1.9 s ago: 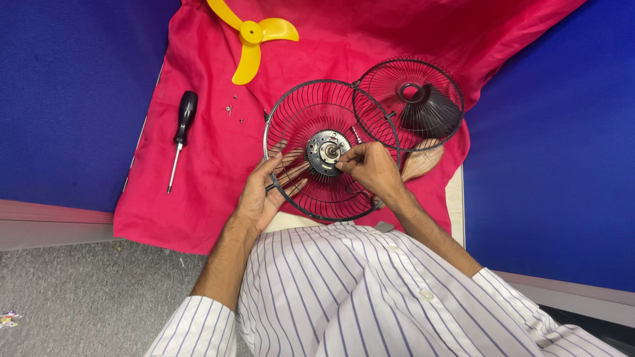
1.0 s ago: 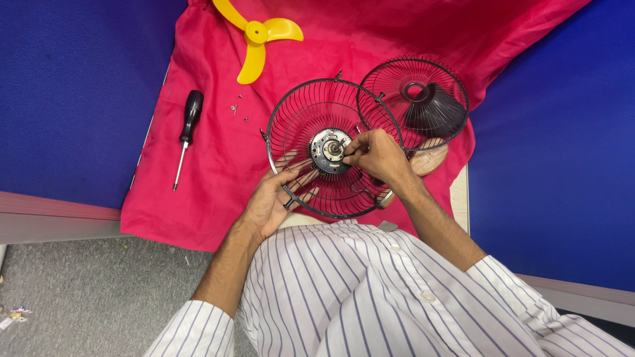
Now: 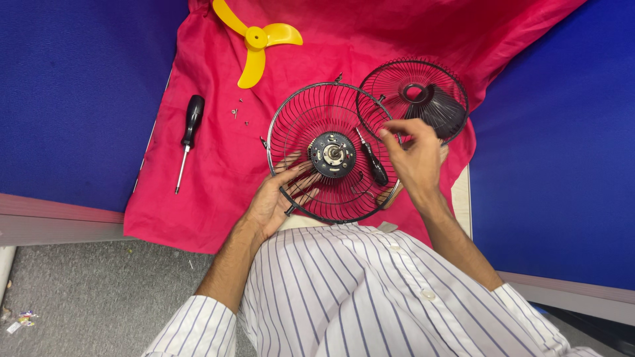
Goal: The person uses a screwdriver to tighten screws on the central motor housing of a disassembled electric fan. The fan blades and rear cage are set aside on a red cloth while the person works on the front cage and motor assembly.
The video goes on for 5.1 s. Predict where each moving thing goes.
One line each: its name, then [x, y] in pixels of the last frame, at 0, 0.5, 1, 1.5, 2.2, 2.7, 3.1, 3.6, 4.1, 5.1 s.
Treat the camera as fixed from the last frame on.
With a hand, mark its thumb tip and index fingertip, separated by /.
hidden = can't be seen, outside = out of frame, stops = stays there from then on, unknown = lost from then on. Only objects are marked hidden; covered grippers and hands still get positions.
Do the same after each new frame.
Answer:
black-handled screwdriver: [370, 157] [370, 157] [370, 157] [376, 154] [505, 121] [434, 147] [427, 148] [425, 150] [424, 152] [418, 162]
left hand: [295, 168]/[302, 156] [282, 160]/[292, 152] [290, 161]/[293, 154] [288, 160]/[293, 153] [255, 144]/[219, 127] [339, 162]/[334, 157] [341, 163]/[339, 161] [337, 160]/[337, 158] stops
right hand: [383, 133]/[387, 125] [381, 160]/[380, 147] [412, 144]/[394, 146] [376, 173]/[384, 166] [502, 122]/[512, 110] [431, 147]/[437, 130] [428, 150]/[434, 136] [429, 154]/[434, 138] [429, 155]/[433, 140] [426, 164]/[442, 163]

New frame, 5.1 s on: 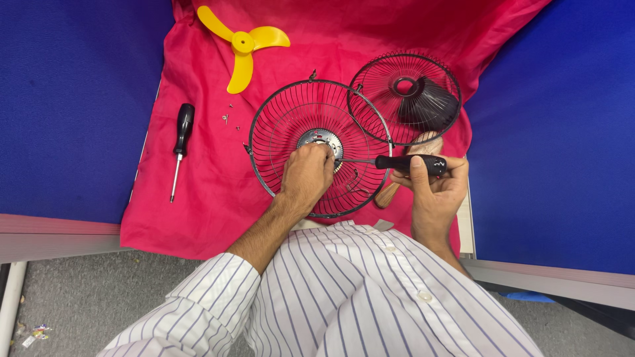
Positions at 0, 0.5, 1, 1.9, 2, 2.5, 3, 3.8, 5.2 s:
left hand: [331, 157]/[329, 157] [331, 156]/[328, 158] [331, 157]/[329, 157] [331, 159]/[331, 156] [330, 161]/[331, 157] [325, 159]/[319, 149] [328, 173]/[317, 135] [332, 179]/[322, 142] [329, 161]/[323, 144]
right hand: [418, 160]/[433, 158] [424, 169]/[437, 158] [412, 180]/[429, 163] [395, 177]/[422, 168] [396, 177]/[422, 166] [400, 176]/[425, 167] [405, 175]/[432, 165] [405, 174]/[430, 166] [411, 176]/[434, 169]

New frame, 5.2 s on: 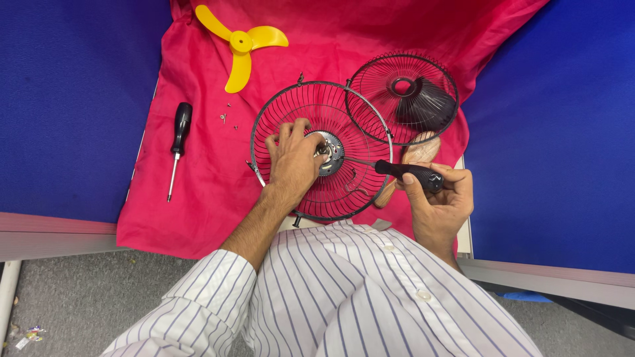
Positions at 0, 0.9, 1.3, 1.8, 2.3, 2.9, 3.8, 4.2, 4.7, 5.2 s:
left hand: [328, 161]/[322, 144] [326, 162]/[323, 141] [324, 171]/[323, 141] [314, 169]/[326, 139] [312, 167]/[328, 143] [323, 165]/[327, 141] [326, 158]/[330, 145] [329, 160]/[331, 143] [331, 166]/[330, 144] [343, 193]/[332, 134]

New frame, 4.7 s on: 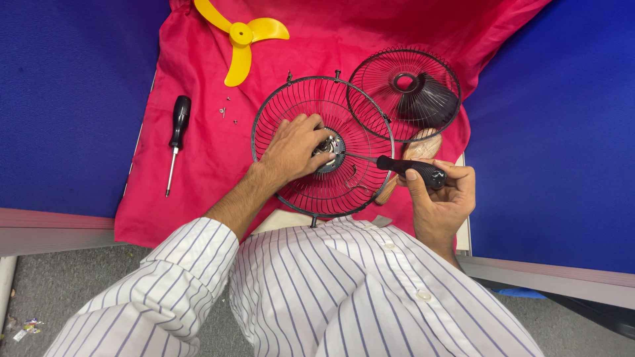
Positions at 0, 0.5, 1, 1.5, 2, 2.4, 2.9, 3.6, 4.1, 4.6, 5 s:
left hand: [330, 160]/[329, 139] [343, 189]/[332, 129] [336, 167]/[332, 131] [281, 151]/[261, 139] [283, 162]/[275, 144] [280, 161]/[271, 143] stops
right hand: [412, 171]/[437, 164] [414, 171]/[438, 165] [414, 170]/[438, 165] [415, 168]/[437, 163] [414, 169]/[437, 165] [413, 170]/[437, 164] [412, 171]/[436, 163] [410, 170]/[433, 162] [408, 171]/[432, 162] [404, 172]/[430, 163] [400, 174]/[426, 164]

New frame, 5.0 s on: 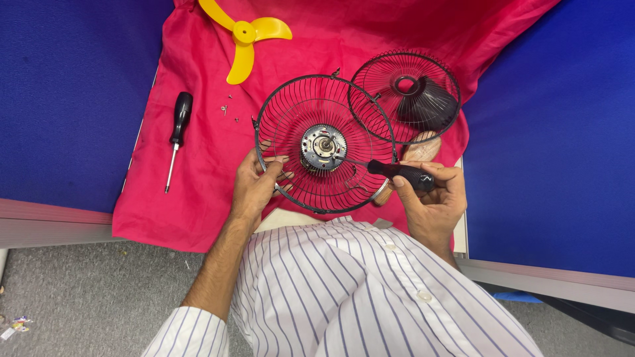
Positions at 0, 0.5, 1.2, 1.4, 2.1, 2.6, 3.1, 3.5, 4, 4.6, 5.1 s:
black-handled screwdriver: [383, 169] [382, 167] [369, 132] [373, 131] [390, 140] [391, 146] [402, 147] [404, 158] [406, 163] [361, 150] [356, 163]
left hand: [279, 160]/[270, 145] [286, 158]/[270, 142] [284, 162]/[275, 146] [285, 162]/[274, 145] [281, 149]/[252, 121] [333, 164]/[332, 140] [311, 160]/[316, 136] [325, 158]/[325, 135] [337, 160]/[338, 126] [336, 159]/[315, 128] [333, 166]/[317, 131]
right hand: [399, 178]/[424, 168] [397, 175]/[422, 164] [378, 124]/[390, 90] [381, 122]/[397, 87] [411, 133]/[434, 104] [416, 137]/[438, 111] [429, 140]/[451, 118] [433, 154]/[456, 134] [437, 159]/[460, 140] [341, 157]/[346, 148] [339, 167]/[338, 159]

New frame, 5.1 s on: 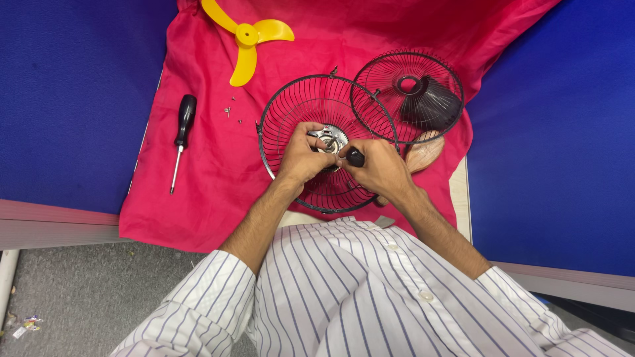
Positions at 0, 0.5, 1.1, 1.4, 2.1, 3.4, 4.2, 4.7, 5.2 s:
black-handled screwdriver: [361, 161] [362, 164] [368, 165] [369, 158] [373, 162] [371, 160] [368, 164] [370, 160] [379, 172]
left hand: [337, 164]/[322, 129] [337, 161]/[325, 133] [326, 173]/[329, 157] [320, 169]/[328, 157] [324, 166]/[328, 155] [337, 156]/[343, 161] [333, 153]/[338, 163] [312, 139]/[311, 134] [283, 155]/[282, 151]
right hand: [344, 165]/[343, 157] [343, 165]/[343, 160] [343, 166]/[350, 162] [349, 160]/[350, 155] [345, 160]/[349, 154] [342, 160]/[341, 144] [343, 162]/[342, 151] [348, 163]/[350, 154] [344, 170]/[348, 165]

